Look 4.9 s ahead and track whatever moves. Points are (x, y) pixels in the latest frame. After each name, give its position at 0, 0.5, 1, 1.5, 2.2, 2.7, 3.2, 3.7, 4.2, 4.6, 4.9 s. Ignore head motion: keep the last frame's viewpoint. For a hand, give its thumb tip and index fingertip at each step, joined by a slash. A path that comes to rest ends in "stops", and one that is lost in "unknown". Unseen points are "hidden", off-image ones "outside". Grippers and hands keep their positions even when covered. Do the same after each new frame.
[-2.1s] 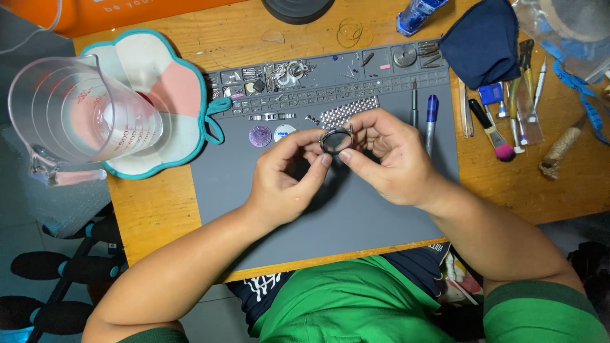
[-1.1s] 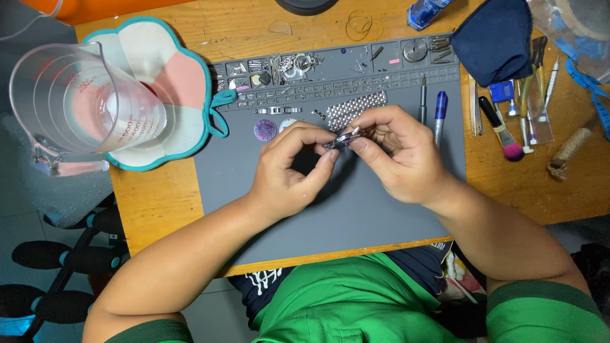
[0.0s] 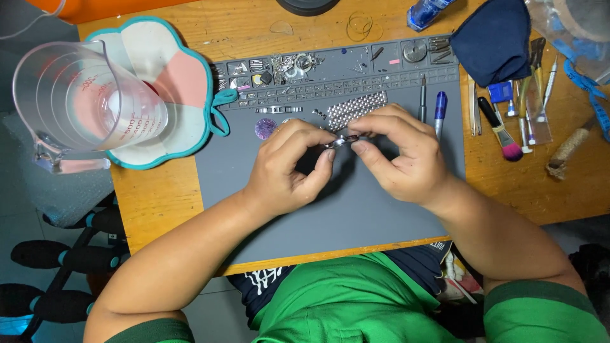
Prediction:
purple watch case: (342, 141) (344, 145) (352, 132) (334, 129) (344, 143) (330, 129) (329, 129) (331, 135) stops
blue and silver marker: (438, 129) (438, 129) (438, 129) (438, 129) (438, 129) (440, 138) (445, 97) (504, 113) (514, 32) (479, 35) (457, 43)
translucent blue marker cap: (440, 105) (440, 105) (440, 105) (440, 105) (440, 105) (448, 100) (443, 84) (443, 115) (473, 93) (461, 85) (445, 91)
left hand: (332, 148)/(335, 137) (338, 159)/(338, 135) (329, 150)/(327, 142) (321, 127)/(340, 133) (329, 137)/(343, 141) (317, 134)/(328, 121) (316, 135)/(341, 110) (316, 133)/(345, 112) stops
right hand: (356, 138)/(353, 125) (363, 139)/(356, 137) (369, 131)/(367, 126) (348, 149)/(349, 113) (339, 164)/(351, 121) (445, 105)/(458, 89) (463, 98)/(445, 85) (464, 124)/(450, 104) (515, 54)/(501, 24) (487, 41)/(460, 45) (468, 43)/(440, 47)

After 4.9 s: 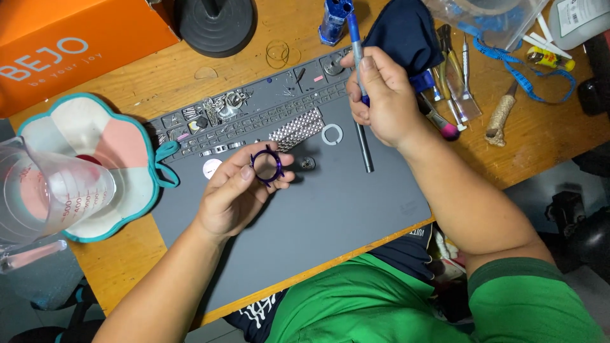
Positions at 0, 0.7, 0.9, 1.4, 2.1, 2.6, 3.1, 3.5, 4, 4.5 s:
blue and silver marker: (358, 57) (354, 65) (367, 56) (407, 45) (347, 144) (329, 171) stops
left hand: (251, 172)/(274, 148) (249, 172)/(274, 147) (250, 172)/(271, 143) (251, 171)/(269, 142) (249, 167)/(268, 147) (249, 169)/(264, 145) (249, 168)/(263, 146) stops
right hand: (363, 59)/(344, 65) (352, 73)/(346, 76) (362, 62)/(358, 64) (402, 48)/(398, 41) (319, 155)/(317, 135) (303, 176)/(296, 155) (298, 177)/(292, 156) stops

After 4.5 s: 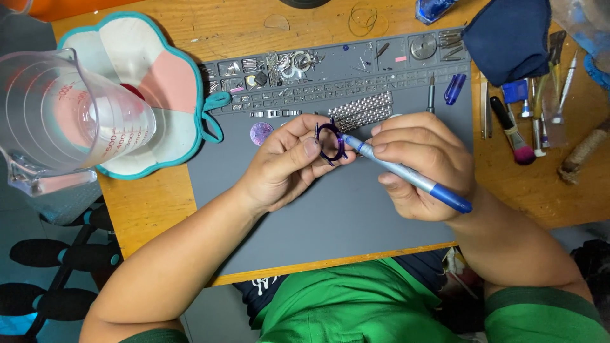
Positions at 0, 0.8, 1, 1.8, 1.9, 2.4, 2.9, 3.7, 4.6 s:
purple watch case: (330, 142) (332, 139) (334, 145) (318, 145) (313, 138) (318, 140) (321, 163) (320, 159) (344, 181)
blue and silver marker: (405, 173) (448, 170) (543, 92) (461, 73) (460, 74) (469, 75) (405, 151) (384, 143) (503, 96)
translucent blue marker cap: (455, 89) (455, 89) (455, 89) (460, 94) (460, 93) (415, 121) (354, 160) (356, 153) (464, 94)
left hand: (317, 147)/(331, 127) (320, 148)/(332, 123) (328, 157)/(341, 123) (307, 156)/(337, 132) (299, 148)/(330, 125) (303, 147)/(335, 128) (302, 171)/(343, 145) (306, 165)/(340, 138) (371, 200)/(365, 170)
right hand: (383, 178)/(379, 150) (420, 164)/(418, 147) (504, 87)/(496, 76) (450, 96)/(462, 88) (453, 94)/(460, 88) (459, 91)/(466, 91) (358, 162)/(394, 170) (353, 159)/(367, 146) (451, 89)/(477, 80)

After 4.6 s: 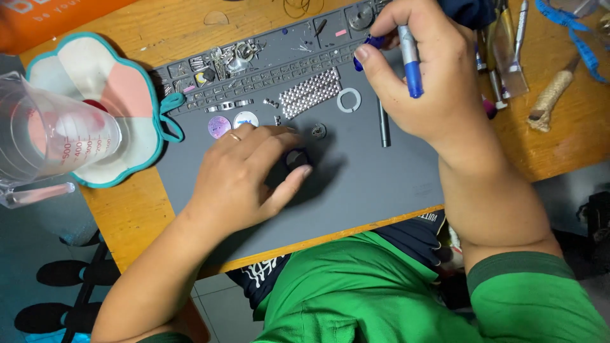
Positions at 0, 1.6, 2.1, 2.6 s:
purple watch case: (296, 160) (285, 167) stops
translucent blue marker cap: (367, 51) (336, 116) stops
white plastic spacer ring: (349, 100) (271, 101) (263, 99) (266, 103)
left hand: (309, 170)/(299, 142) (263, 107)/(267, 89) (260, 130)/(252, 86) (276, 115)/(258, 85)

